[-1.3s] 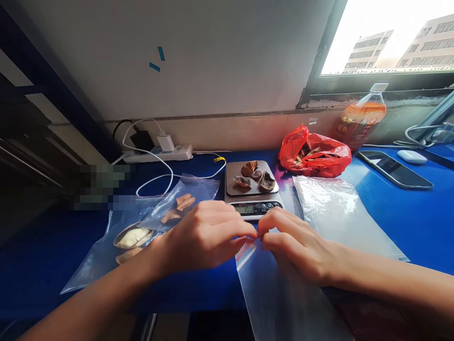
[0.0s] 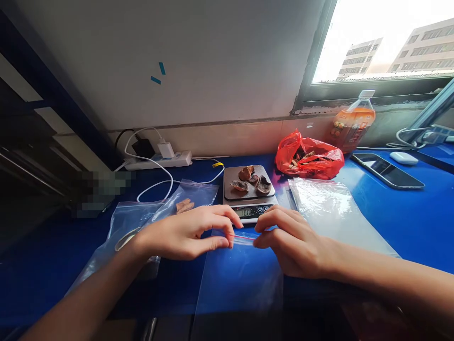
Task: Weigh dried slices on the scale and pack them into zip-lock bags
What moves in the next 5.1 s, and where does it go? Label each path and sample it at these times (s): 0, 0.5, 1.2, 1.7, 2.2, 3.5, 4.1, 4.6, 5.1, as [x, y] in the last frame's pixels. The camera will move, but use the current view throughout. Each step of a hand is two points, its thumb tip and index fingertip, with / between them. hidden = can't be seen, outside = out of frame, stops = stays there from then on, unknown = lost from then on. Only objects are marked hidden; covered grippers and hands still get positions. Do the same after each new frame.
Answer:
clear zip-lock bag with red seal: [238, 289] [239, 288] [255, 293] [256, 295] [249, 303] [238, 303] [249, 306] [245, 302] [241, 303]
round cupped dried slice: [263, 187] [263, 187] [264, 186] [261, 227] outside outside outside outside outside
oval brown dried slice: [240, 188] [240, 188] [240, 188] [240, 188] [239, 186] [254, 306] [248, 339] outside outside
small dried slice: [254, 179] [254, 179] [254, 179] [254, 179] [254, 179] [254, 179] [253, 179] [260, 207] [251, 282]
left hand: [228, 244]/[232, 254] [227, 243]/[227, 250] [237, 263]/[238, 272] [236, 243]/[240, 251] [232, 237]/[235, 245] [235, 235]/[237, 242] [234, 247]/[234, 254] [232, 236]/[232, 241] [233, 236]/[233, 242]
right hand: [270, 235]/[259, 248] [260, 261]/[243, 235] [267, 194]/[267, 197] [261, 219]/[253, 217] [246, 200]/[239, 190] [249, 232]/[246, 229] [255, 194]/[250, 186] [259, 205]/[257, 202] [246, 195]/[245, 197]

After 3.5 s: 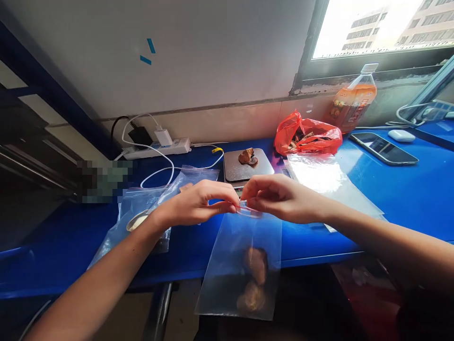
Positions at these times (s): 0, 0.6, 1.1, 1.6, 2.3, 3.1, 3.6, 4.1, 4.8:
clear zip-lock bag with red seal: [243, 263] [253, 261] [249, 260] [245, 262] [249, 236] [251, 253] [242, 225] [252, 218] [262, 231]
round cupped dried slice: [252, 298] [268, 299] [265, 293] [261, 297] [264, 293] [267, 288] [261, 256] [271, 247] [279, 258]
oval brown dried slice: [256, 265] [251, 290] [241, 298] [236, 299] [239, 295] [242, 290] [239, 257] [246, 251] [253, 259]
small dried slice: [253, 161] [252, 161] [260, 182] [253, 246] [254, 255] [256, 265] hidden hidden hidden
reddish-brown dried slice: [245, 156] [245, 156] [245, 156] [245, 156] [249, 171] [256, 200] [243, 230] [251, 225] [260, 233]
left hand: [237, 209]/[239, 215] [236, 218]/[237, 224] [235, 209]/[235, 215] [235, 210]/[236, 215] [234, 208]/[232, 213] [236, 198]/[239, 204] [229, 176]/[224, 179] [223, 178]/[223, 167] [232, 185]/[231, 183]
right hand: [250, 205]/[247, 203] [255, 174]/[249, 167] [259, 180]/[256, 178] [246, 173]/[245, 176] [227, 142]/[229, 142] [254, 187]/[251, 192] [260, 181]/[264, 187] [274, 175]/[270, 160] [243, 183]/[238, 183]

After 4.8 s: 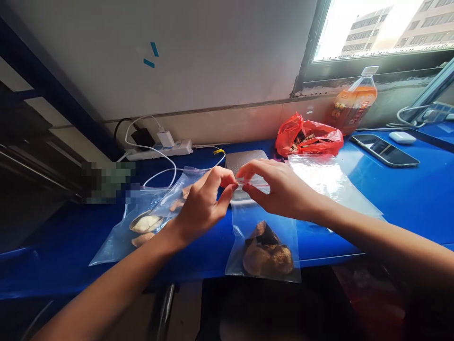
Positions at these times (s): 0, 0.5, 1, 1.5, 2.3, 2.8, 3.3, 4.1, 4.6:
clear zip-lock bag with red seal: [264, 232] [267, 237] [251, 239] [216, 218] [204, 179] stops
round cupped dried slice: [282, 260] [283, 264] [270, 272] [229, 258] hidden hidden hidden hidden hidden
oval brown dried slice: [257, 260] [258, 264] [245, 274] [200, 261] hidden hidden hidden hidden hidden
reddish-brown dried slice: [262, 235] [264, 238] [254, 244] [213, 235] hidden hidden hidden hidden hidden
left hand: [235, 187]/[234, 185] [243, 193]/[239, 200] [228, 187]/[225, 201] [183, 170]/[178, 189] [156, 169]/[155, 163] [170, 186]/[174, 185] [193, 157]/[203, 154] [181, 178]/[176, 178] [183, 178]/[181, 178]
right hand: [246, 185]/[240, 185] [250, 188]/[245, 189] [251, 189]/[251, 201] [259, 181]/[259, 193] [292, 148]/[288, 148] [275, 183]/[267, 180] [266, 184]/[260, 180] [284, 166]/[280, 163] unknown

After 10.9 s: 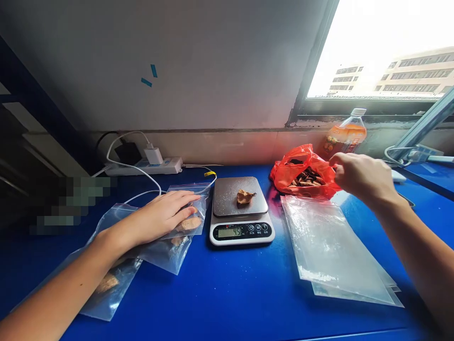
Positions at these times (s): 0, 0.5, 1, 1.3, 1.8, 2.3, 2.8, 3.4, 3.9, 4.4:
tan and dark dried slice: hidden hidden [306, 180] [323, 173] [273, 192] [257, 204] stops
right hand: [341, 169]/[333, 167] [304, 179]/[307, 191] [307, 178]/[314, 179] [321, 164]/[319, 176] [271, 190]/[273, 191] [266, 205]/[258, 197] [304, 178]/[305, 173] [307, 175]/[303, 167] [279, 200]/[268, 205] [280, 190]/[271, 192]

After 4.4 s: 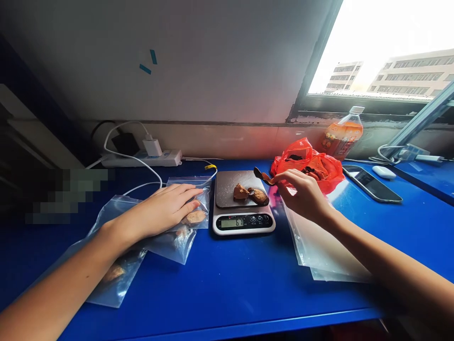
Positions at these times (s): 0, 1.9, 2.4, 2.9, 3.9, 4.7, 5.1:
thin curved dried slice: [263, 176] [252, 183] [252, 183] [252, 183] hidden hidden hidden

